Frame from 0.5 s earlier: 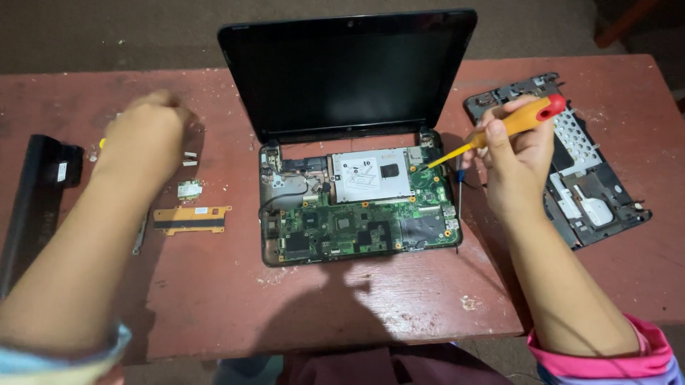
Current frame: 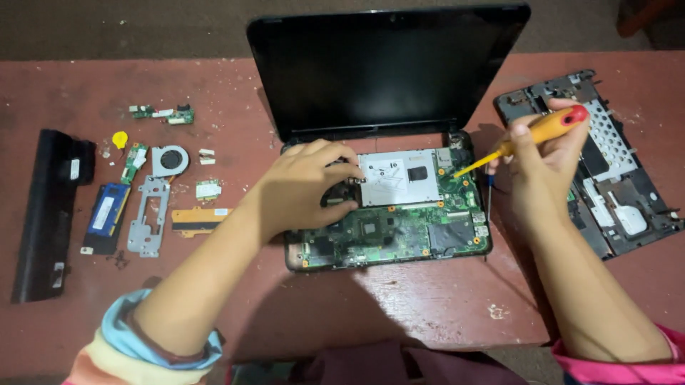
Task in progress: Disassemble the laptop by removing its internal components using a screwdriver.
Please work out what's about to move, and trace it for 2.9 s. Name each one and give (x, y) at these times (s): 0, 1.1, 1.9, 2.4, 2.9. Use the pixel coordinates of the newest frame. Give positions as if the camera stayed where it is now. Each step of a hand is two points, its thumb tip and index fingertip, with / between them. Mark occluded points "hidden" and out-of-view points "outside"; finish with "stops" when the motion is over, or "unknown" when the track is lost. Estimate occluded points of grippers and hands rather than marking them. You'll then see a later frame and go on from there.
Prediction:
yellow screwdriver with red cap: (537, 133) (408, 147) (394, 146) (381, 150) (383, 155)
left hand: (352, 206)/(360, 178) (349, 204)/(348, 198) (347, 209)/(353, 193) (342, 215)/(351, 192) (344, 212)/(354, 186)
right hand: (518, 124)/(548, 108) (382, 162)/(405, 131) (360, 159)/(381, 154) (360, 174)/(363, 155) (348, 162)/(366, 157)

